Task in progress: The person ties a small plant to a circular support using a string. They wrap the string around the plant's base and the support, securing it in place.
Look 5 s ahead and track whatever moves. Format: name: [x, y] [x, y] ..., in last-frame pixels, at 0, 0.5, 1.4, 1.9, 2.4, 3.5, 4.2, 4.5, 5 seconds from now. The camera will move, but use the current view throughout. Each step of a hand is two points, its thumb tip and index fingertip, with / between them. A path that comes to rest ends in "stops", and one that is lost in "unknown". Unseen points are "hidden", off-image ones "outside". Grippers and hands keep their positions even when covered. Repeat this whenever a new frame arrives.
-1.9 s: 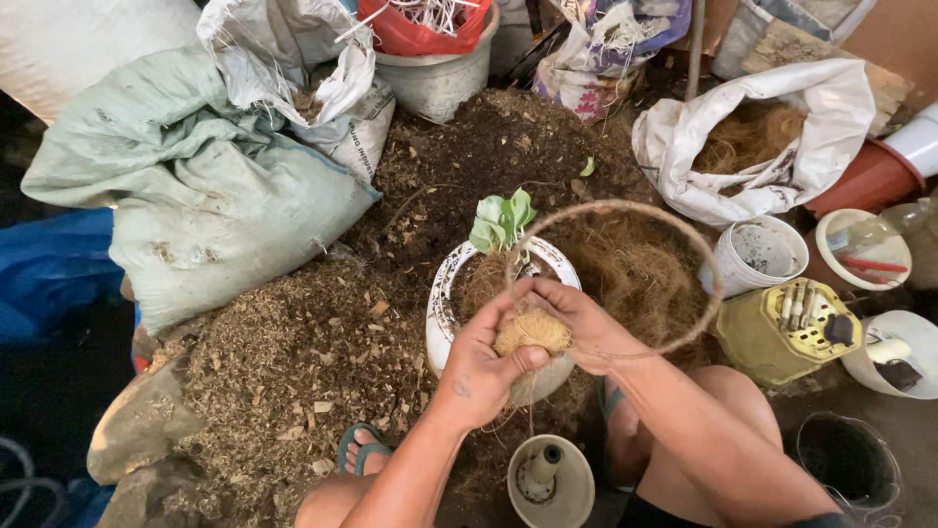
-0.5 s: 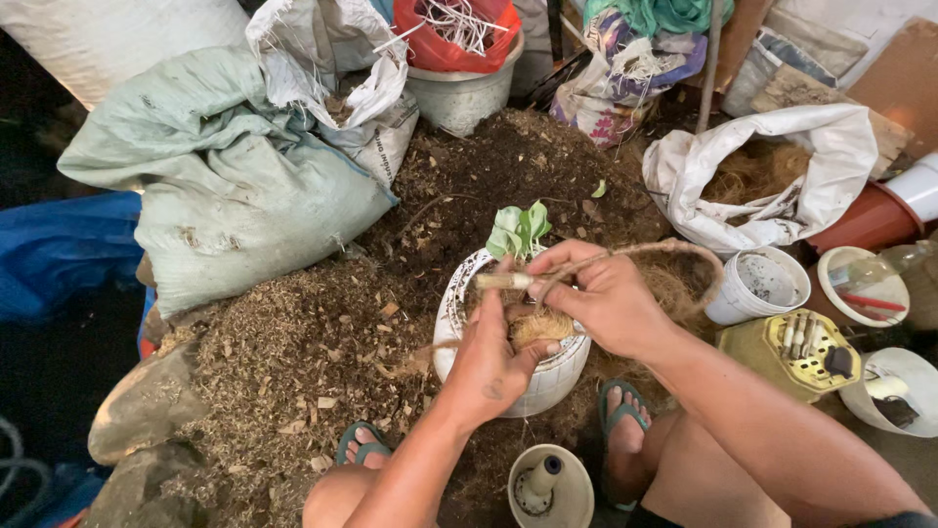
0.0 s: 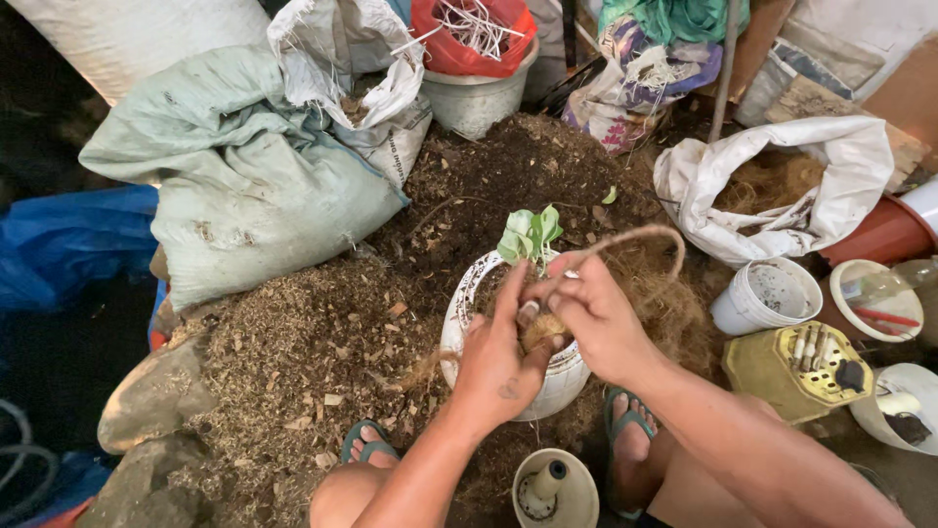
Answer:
twine-wrapped hoop with coconut fiber bundle: [542, 329] [525, 289] [514, 309] [521, 309] [578, 337] [527, 304] [503, 293] [496, 298] [510, 303]
small stick spool of white string: [529, 309] [515, 332] [565, 275] [545, 358] [563, 214] [602, 249] [513, 450] [526, 432] [595, 296]
left hand: [550, 346]/[513, 258] [520, 345]/[495, 270] [532, 314]/[522, 281] [536, 344]/[510, 274] [564, 360]/[568, 337] [520, 338]/[526, 324] [501, 315]/[501, 309] [503, 309]/[480, 295] [529, 317]/[514, 288]
right hand: [553, 301]/[548, 273] [532, 346]/[510, 310] [611, 266]/[594, 271] [573, 349]/[546, 336] [565, 230]/[577, 221] [611, 263]/[627, 242] [534, 433]/[531, 413] [520, 405]/[526, 395] [576, 301]/[579, 307]

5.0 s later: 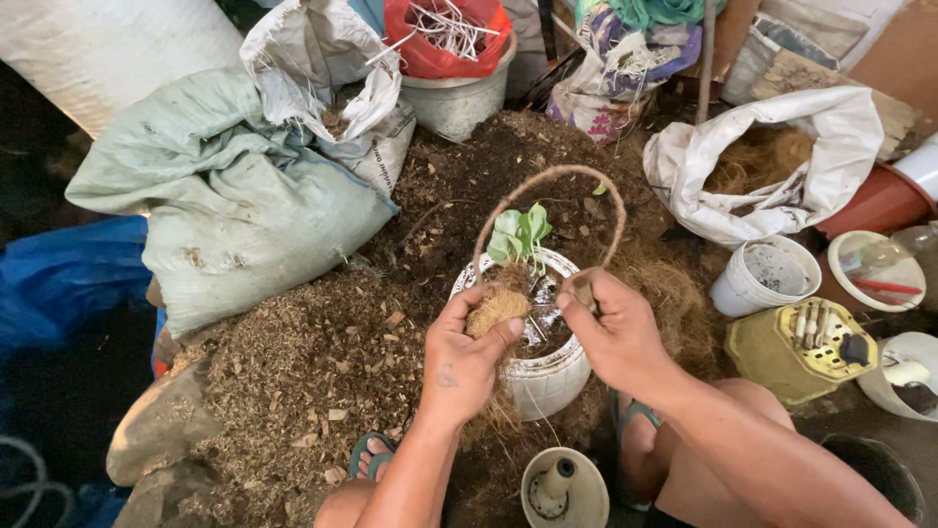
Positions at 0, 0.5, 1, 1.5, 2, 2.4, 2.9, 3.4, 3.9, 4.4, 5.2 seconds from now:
twine-wrapped hoop with coconut fiber bundle: [498, 307] [514, 324] [512, 331] [507, 331] [535, 353] [528, 345] [506, 318] [524, 326] [530, 329] [532, 337] [500, 309]
small stick spool of white string: [582, 293] [545, 282] [555, 289] [564, 296] [597, 283] [585, 317] [571, 345] [554, 316] [535, 273] [518, 301] [494, 315]
left hand: [518, 320]/[501, 291] [529, 333]/[512, 291] [518, 330]/[524, 307] [503, 333]/[514, 315] [535, 354]/[549, 340] [521, 349]/[531, 324] [518, 325]/[503, 304] [533, 340]/[517, 311] [539, 345]/[526, 310] [548, 354]/[535, 314] [501, 330]/[487, 287]
right hand: [564, 300]/[567, 305] [559, 306]/[556, 269] [544, 310]/[547, 299] [597, 324]/[581, 283] [585, 306]/[588, 300] [567, 330]/[572, 328] [543, 341]/[555, 350] [568, 338]/[555, 315] [557, 289]/[544, 269] [540, 306]/[531, 296] [535, 326]/[533, 313]

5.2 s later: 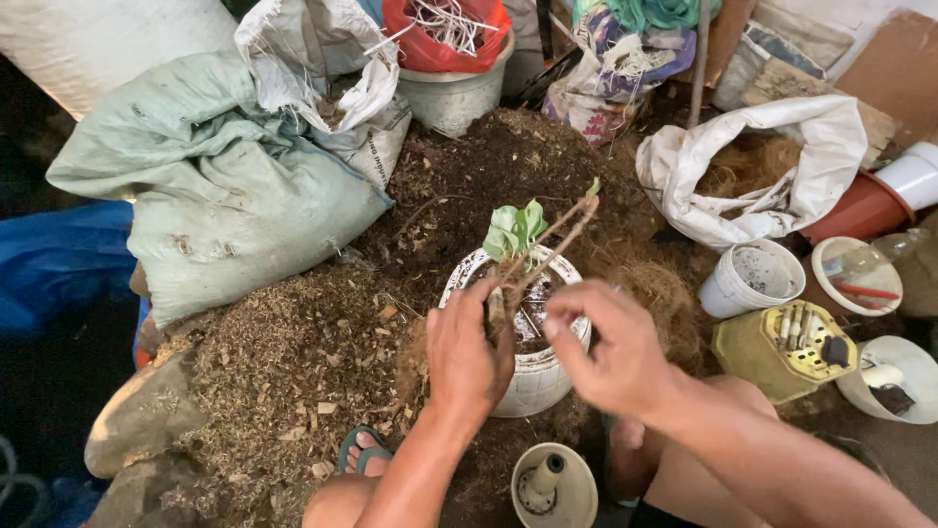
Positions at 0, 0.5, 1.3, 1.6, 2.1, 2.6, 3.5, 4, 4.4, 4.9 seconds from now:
twine-wrapped hoop with coconut fiber bundle: [503, 301] [498, 296] [510, 299] [515, 299] [496, 289] [491, 291] [515, 309] [509, 308] [478, 288] [493, 299]
small stick spool of white string: [497, 307] [487, 288] [517, 331] [528, 319] [521, 314] [536, 286] [526, 281] [534, 278] [539, 276] [546, 273]
left hand: [503, 322]/[491, 278] [515, 314]/[431, 260] [504, 328]/[453, 267] [504, 323]/[510, 279] [490, 312]/[483, 268] [500, 299]/[480, 269] [524, 323]/[502, 286] [518, 317]/[506, 296] [478, 292]/[466, 274] [489, 297]/[484, 285]
right hand: [541, 316]/[540, 304] [517, 316]/[518, 311] [550, 315]/[543, 332] [561, 297]/[545, 309] [555, 305]/[545, 318] [553, 312]/[545, 296] [550, 283]/[540, 283] [546, 289]/[556, 303] [584, 288]/[576, 278] [526, 296]/[528, 287]

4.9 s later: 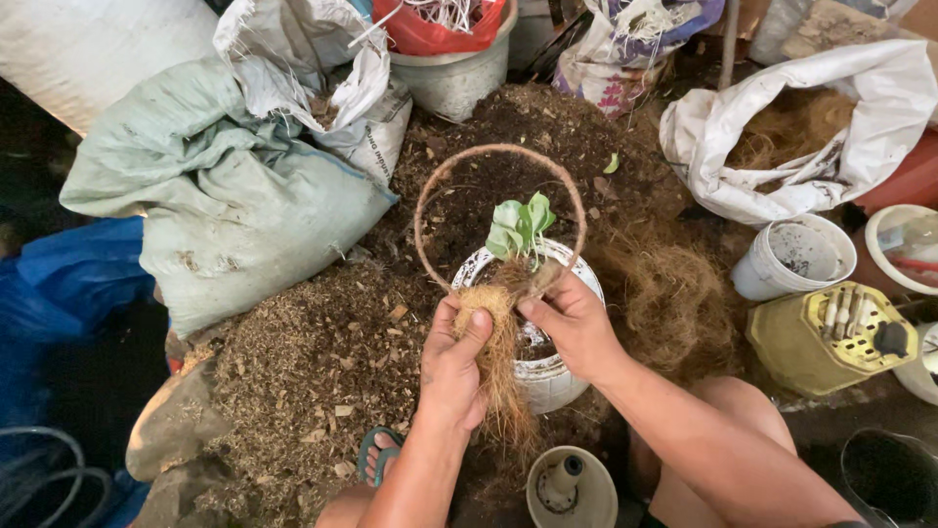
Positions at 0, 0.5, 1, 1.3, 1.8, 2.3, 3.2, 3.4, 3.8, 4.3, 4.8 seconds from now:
twine-wrapped hoop with coconut fiber bundle: [487, 309] [497, 299] [590, 217] [692, 192] [618, 266] [529, 311] [488, 317] [511, 334] [509, 332] [509, 340] [475, 308]
small stick spool of white string: [544, 279] [533, 283] [628, 203] [639, 213] [658, 230] [563, 283] [536, 274] [530, 272] [578, 262] [592, 256] [537, 329]
left hand: [480, 310]/[477, 296] [501, 305]/[491, 291] [555, 342]/[540, 319] [565, 340]/[566, 337] [526, 313]/[511, 255] [543, 330]/[539, 307] [487, 322]/[497, 302] [509, 345]/[521, 322] [526, 348]/[513, 311] [527, 358]/[513, 319] [489, 313]/[482, 296]
right hand: [523, 305]/[525, 294] [524, 305]/[517, 302] [618, 218]/[586, 209] [734, 181]/[697, 169] [635, 260]/[620, 242] [550, 317]/[537, 300] [524, 302]/[516, 291] [512, 287]/[516, 285] [558, 271]/[557, 282] [579, 281]/[573, 285] [523, 334]/[529, 335]

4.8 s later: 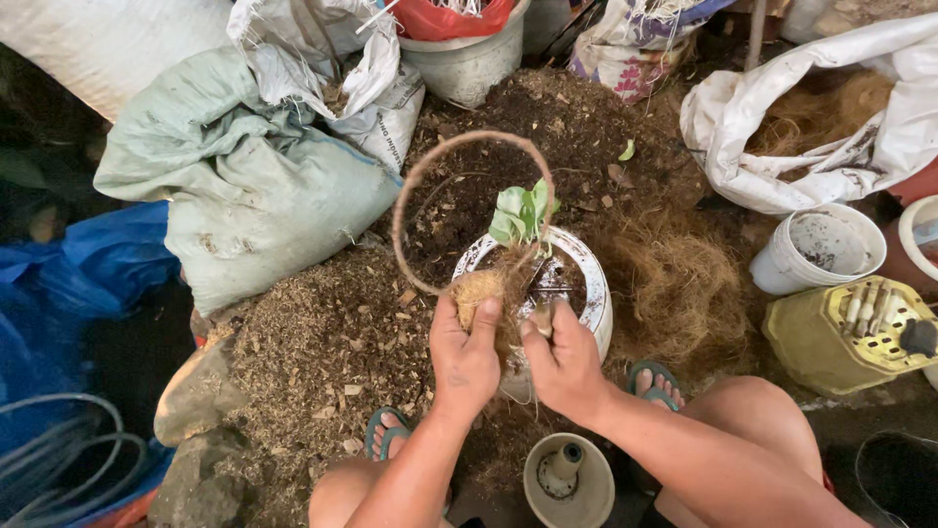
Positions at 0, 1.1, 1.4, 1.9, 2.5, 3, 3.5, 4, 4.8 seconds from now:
twine-wrapped hoop with coconut fiber bundle: [478, 295] [522, 328] [527, 330] [523, 317] [501, 315] [530, 344] [537, 303] [514, 311] [480, 300]
small stick spool of white string: [541, 318] [546, 301] [536, 301] [505, 287] [510, 292] [563, 325] [567, 307] [570, 291] [571, 351]
left hand: [491, 300]/[485, 283] [532, 347]/[528, 326] [536, 348]/[528, 323] [537, 336]/[521, 301] [514, 331]/[498, 287] [524, 361]/[543, 315] [530, 322]/[519, 276] [536, 320]/[515, 284] [471, 301]/[479, 291]
right hand: [526, 322]/[533, 324] [548, 319]/[545, 295] [555, 311]/[543, 294] [534, 297]/[528, 285] [572, 343]/[577, 324] [562, 350]/[539, 320] [556, 305]/[558, 292] [555, 307]/[560, 299] [550, 348]/[548, 361]

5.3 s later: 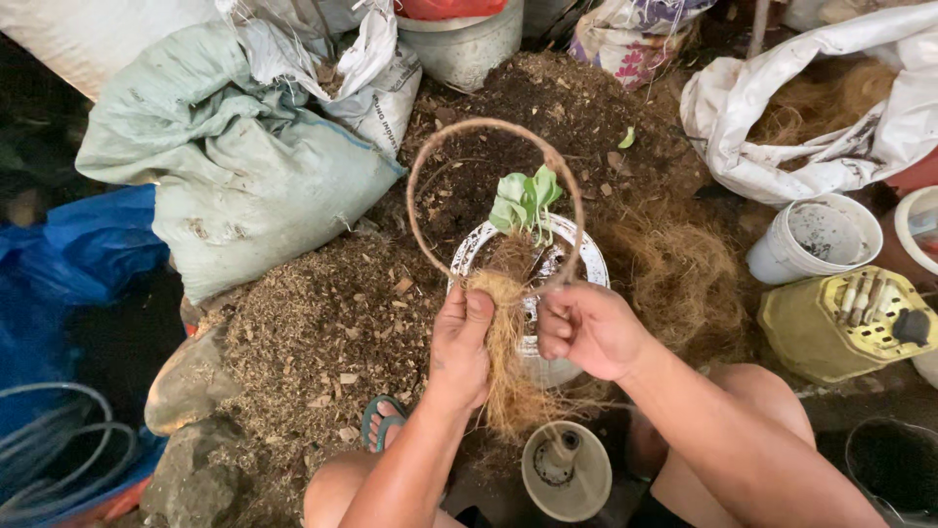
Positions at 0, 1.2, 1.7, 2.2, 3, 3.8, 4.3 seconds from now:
twine-wrapped hoop with coconut fiber bundle: [497, 292] [528, 331] [533, 331] [513, 327] [508, 330] [524, 337] [528, 332]
small stick spool of white string: hidden [532, 293] [539, 284] [550, 281] [550, 318] [561, 299] [508, 278]
left hand: [479, 293]/[496, 288] [547, 332]/[550, 311] [548, 334]/[555, 306] [527, 331]/[536, 308] [529, 323]/[525, 306] [530, 323]/[533, 316] [533, 321]/[515, 281]
right hand: [555, 291]/[566, 313] [544, 311]/[533, 288] [557, 279]/[538, 273] [574, 286]/[545, 273] [591, 296]/[565, 298] [604, 284]/[580, 281] [556, 282]/[533, 272]

